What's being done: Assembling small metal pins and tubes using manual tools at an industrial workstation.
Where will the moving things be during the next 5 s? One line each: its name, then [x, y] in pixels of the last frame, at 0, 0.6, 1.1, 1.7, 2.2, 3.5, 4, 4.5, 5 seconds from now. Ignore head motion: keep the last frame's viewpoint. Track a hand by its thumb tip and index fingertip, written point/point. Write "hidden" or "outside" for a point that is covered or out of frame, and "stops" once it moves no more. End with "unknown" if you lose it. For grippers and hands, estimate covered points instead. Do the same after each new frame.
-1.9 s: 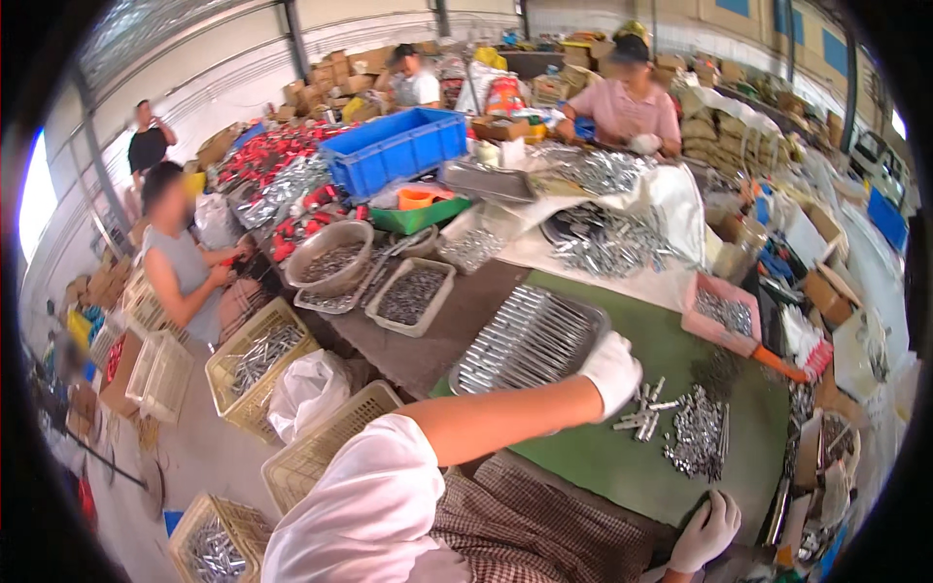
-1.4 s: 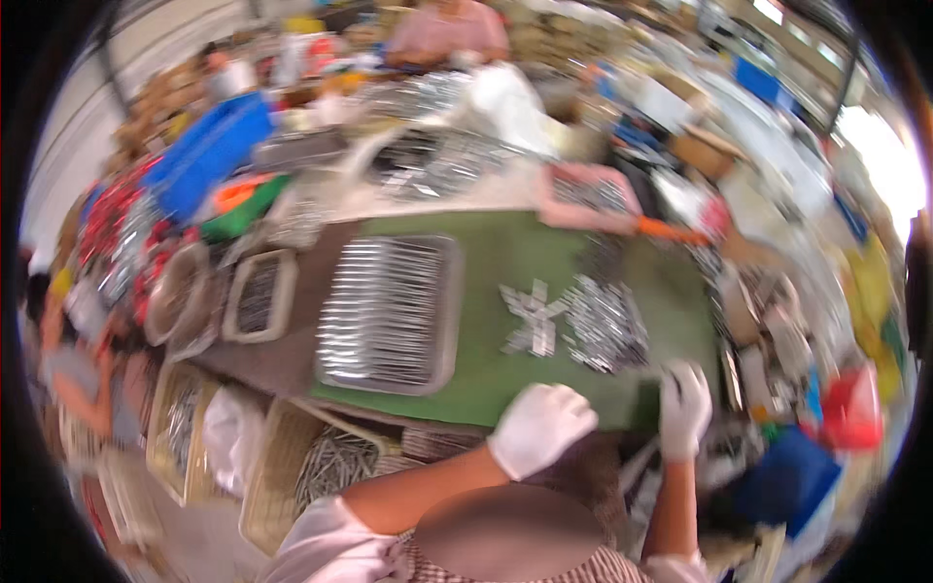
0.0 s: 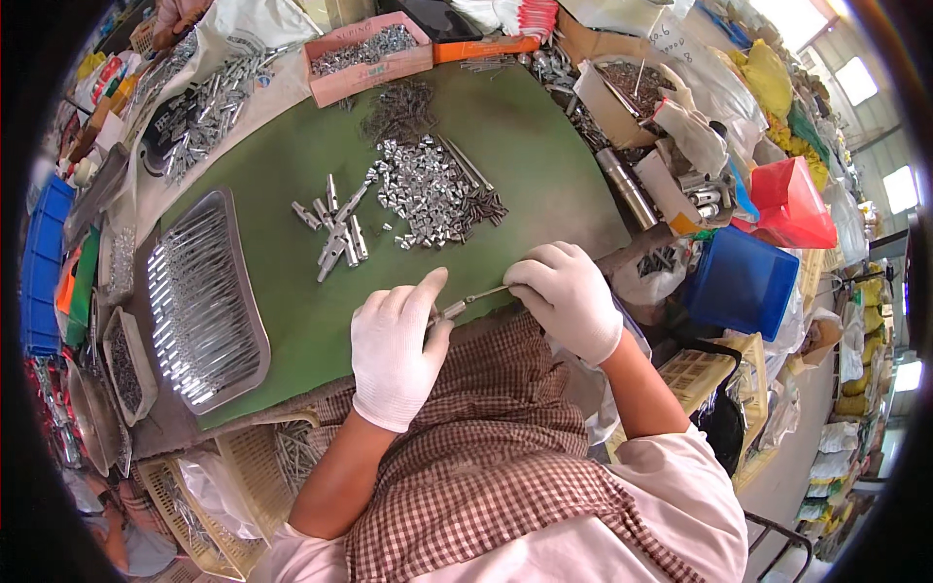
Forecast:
steel cylinder striking tool: [627, 189] [627, 189] [627, 189] [627, 189] [627, 189] [617, 181] [502, 302] [607, 198] [641, 193]
long thin metal pin: [488, 293] [485, 293] [484, 291] [482, 285] [475, 291] [495, 273] stops
left hand: [439, 327]/[439, 274] [432, 335]/[424, 276] [432, 329]/[432, 298] [435, 324]/[438, 305] [438, 322]/[440, 303] [436, 320]/[438, 305] [439, 319]/[438, 309] [440, 318]/[439, 305] [455, 317]/[455, 295]
right hand: [519, 290]/[517, 282] [514, 291]/[508, 281] [511, 289]/[507, 280] [484, 247]/[483, 240] [482, 290]/[474, 280] [599, 211]/[605, 172] [514, 339]/[496, 286] [597, 220]/[619, 184] [479, 160]/[496, 164]

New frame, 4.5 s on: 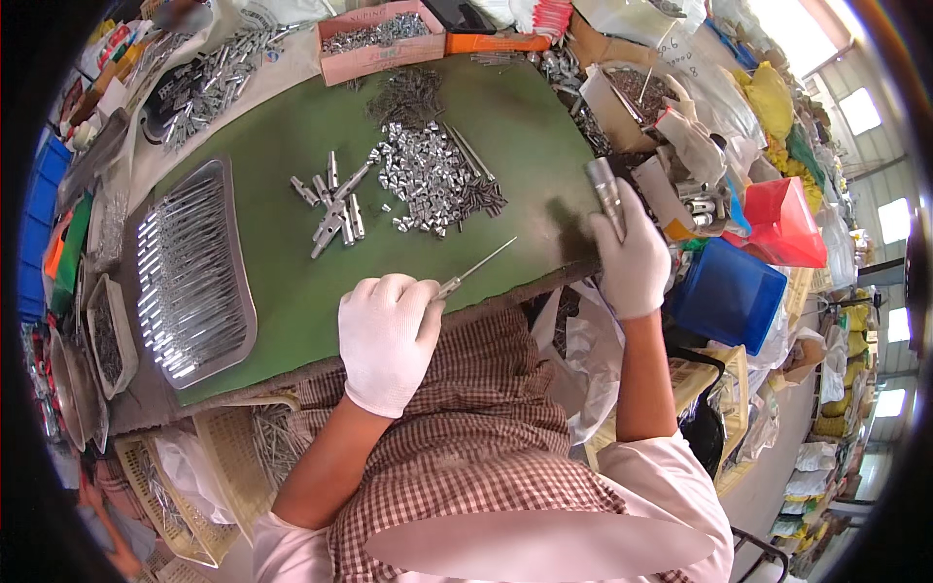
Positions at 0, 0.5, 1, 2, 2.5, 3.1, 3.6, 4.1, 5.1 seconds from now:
steel cylinder striking tool: [608, 198] [643, 196] stops
long thin metal pin: [488, 258] [495, 259] [295, 260] hidden hidden hidden hidden hidden hidden
slotted silver metal tube: [324, 240] [324, 240] [324, 240] [324, 233] [442, 277] [449, 278] [448, 280] [446, 279] [454, 276]
long thin metal pin: [474, 153] [476, 139] [570, 181] [550, 177] [491, 251] [473, 270] [471, 269] [468, 270] [493, 258]
left hand: [433, 304]/[433, 291] [449, 303]/[451, 281] [288, 271]/[284, 259] [322, 252]/[316, 228] [429, 294]/[435, 282] [432, 295]/[435, 278] [431, 295]/[437, 278] [434, 293]/[435, 276] [444, 294]/[448, 272]
right hand: [596, 219]/[620, 185] [484, 151]/[500, 157] [584, 209]/[582, 186] [560, 217]/[552, 199] [513, 260]/[501, 242] [489, 275]/[482, 265] [471, 230]/[473, 222] [465, 274]/[472, 263] [529, 232]/[521, 213]

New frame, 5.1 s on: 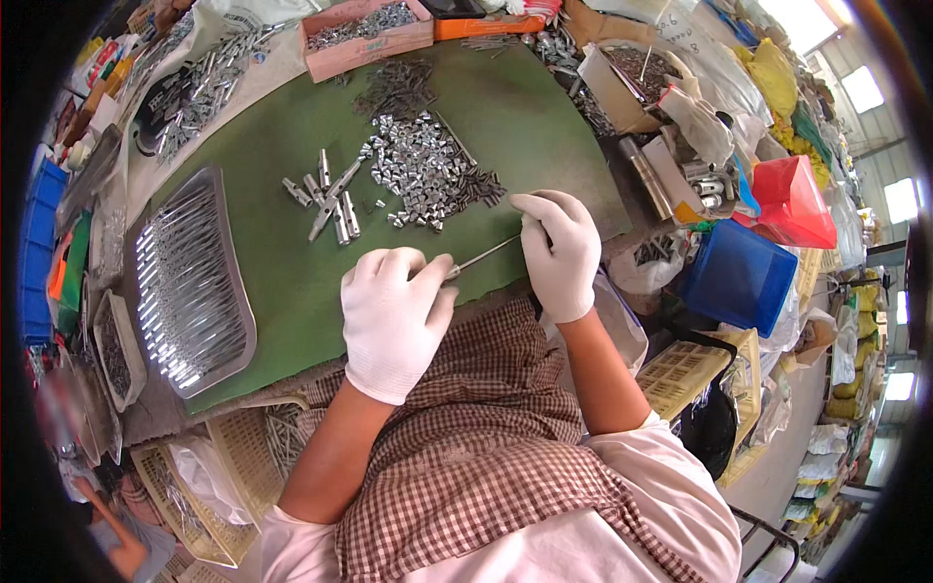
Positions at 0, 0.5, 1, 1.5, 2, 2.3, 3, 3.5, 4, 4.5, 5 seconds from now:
slotted silver metal tube: [450, 273] [267, 274] [154, 277] hidden hidden hidden hidden hidden hidden hidden hidden
long thin metal pin: [490, 252] [309, 254] [192, 260] hidden hidden hidden hidden hidden hidden hidden hidden
slotted silver metal tube: [322, 222] [322, 222] [322, 222] [326, 209] [411, 285] [413, 285] [443, 282] [445, 280] [452, 273] hidden hidden
long thin metal pin: [456, 140] [456, 140] [456, 140] [456, 140] [442, 126] [449, 113] [472, 270] [465, 271] [496, 246] [486, 276] hidden
left hand: [442, 290]/[445, 268] [220, 277]/[214, 264] [143, 290]/[150, 279] [320, 241]/[316, 218] [398, 297]/[401, 261] [399, 301]/[402, 259] [439, 295]/[439, 280] [435, 296]/[435, 282] [438, 288]/[440, 278] [467, 283]/[457, 282] [464, 274]/[455, 270]
right hand: [527, 221]/[518, 202] [541, 223]/[529, 204] [533, 223]/[521, 203] [527, 224]/[517, 206] [463, 139]/[473, 140] [465, 131]/[475, 129] [505, 270]/[488, 257] [489, 274]/[472, 263] [519, 188]/[512, 182] [542, 182]/[542, 165] [482, 255]/[470, 245]

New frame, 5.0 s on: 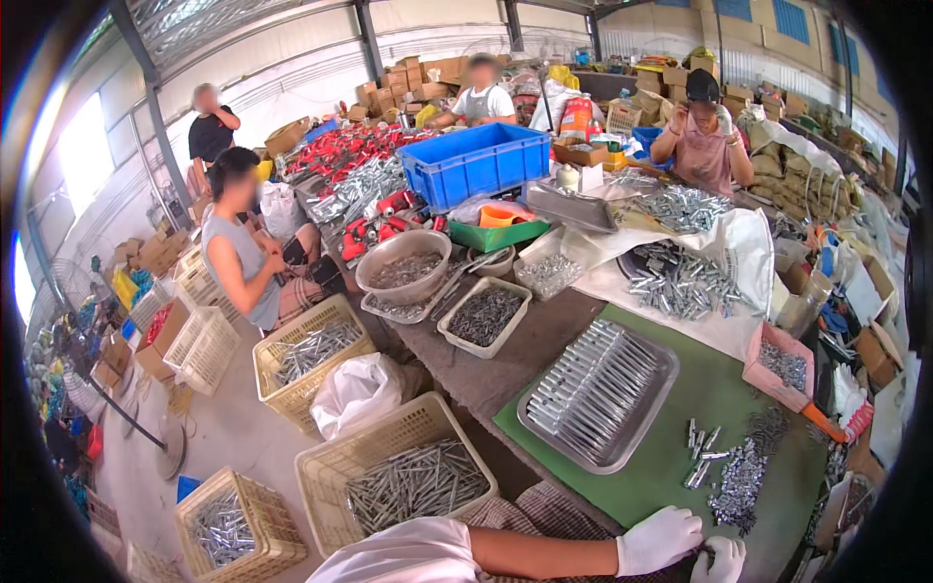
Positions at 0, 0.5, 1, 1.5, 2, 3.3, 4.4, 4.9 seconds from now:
steel cylinder striking tool: [797, 575] [797, 575] [797, 575] [797, 575] [797, 575] [745, 574] [806, 551] [806, 551]
slotted silver metal tube: hidden hidden hidden hidden [680, 550] [679, 547] hidden [577, 334]
long thin metal pin: hidden hidden hidden hidden [715, 553] [715, 554] hidden [608, 362]
left hand: [685, 554]/[685, 548] [684, 555]/[684, 550] [682, 556]/[684, 550] [680, 555]/[686, 547] [677, 553]/[681, 549] [674, 551]/[681, 544] [667, 493]/[677, 490] [570, 333]/[579, 327]
right hand: [705, 553]/[709, 543] [701, 558]/[707, 545] [695, 567]/[702, 551] [692, 574]/[702, 552] [764, 577]/[793, 557] outside/[757, 566] [748, 559]/[763, 546] [746, 557]/[755, 548]

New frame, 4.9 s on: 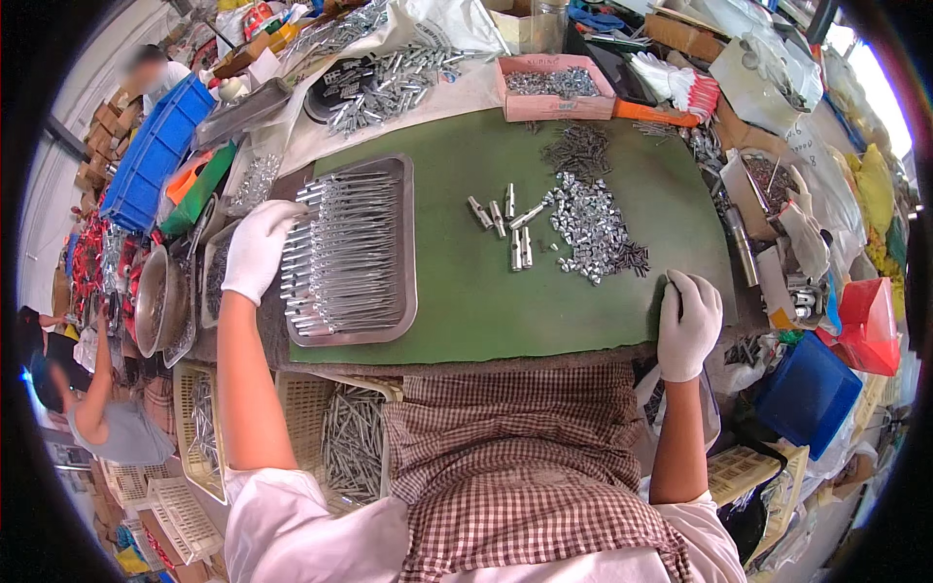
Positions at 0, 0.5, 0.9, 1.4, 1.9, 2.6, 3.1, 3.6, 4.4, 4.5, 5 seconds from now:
dirty red-trimmed work glove: [803, 240] [803, 240] [797, 232] [542, 325] [666, 316] [799, 227] stops
left hand: [289, 223]/[296, 209] [251, 218]/[281, 207] [203, 243]/[213, 220] [306, 354]/[293, 313] [476, 369]/[494, 342] [552, 346]/[564, 317] [544, 342]/[557, 309] [555, 355]/[569, 312] [581, 368]/[581, 318] stops
right hand: [673, 288]/[676, 274] [672, 290]/[675, 278] [780, 252]/[792, 235] [571, 336]/[559, 321] [685, 335]/[681, 316] [742, 311]/[748, 303] [682, 376]/[687, 374] [661, 362]/[668, 365] unknown

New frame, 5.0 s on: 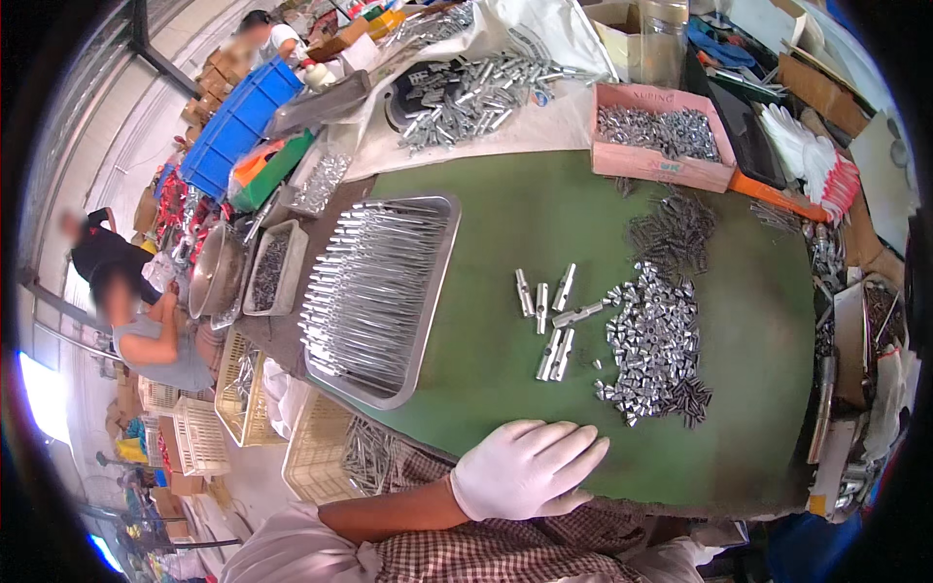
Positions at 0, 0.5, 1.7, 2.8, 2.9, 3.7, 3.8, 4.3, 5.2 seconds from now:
slotted silver metal tube: [548, 354] [548, 354] [545, 342] [596, 455] [592, 450] [599, 459] [598, 459] [602, 461] [607, 464]
bunch of long metal pins: hidden hidden [772, 501] [732, 357] stops
long thin metal pin: hidden hidden hidden [672, 477] [647, 474] [636, 457] stops
left hand: [582, 495]/[601, 447] [577, 492]/[599, 447] [531, 375]/[541, 359] [576, 451]/[593, 442] [569, 441]/[579, 433] [579, 458]/[602, 425] [579, 458]/[601, 427] [581, 458]/[601, 427] [587, 461]/[593, 454]

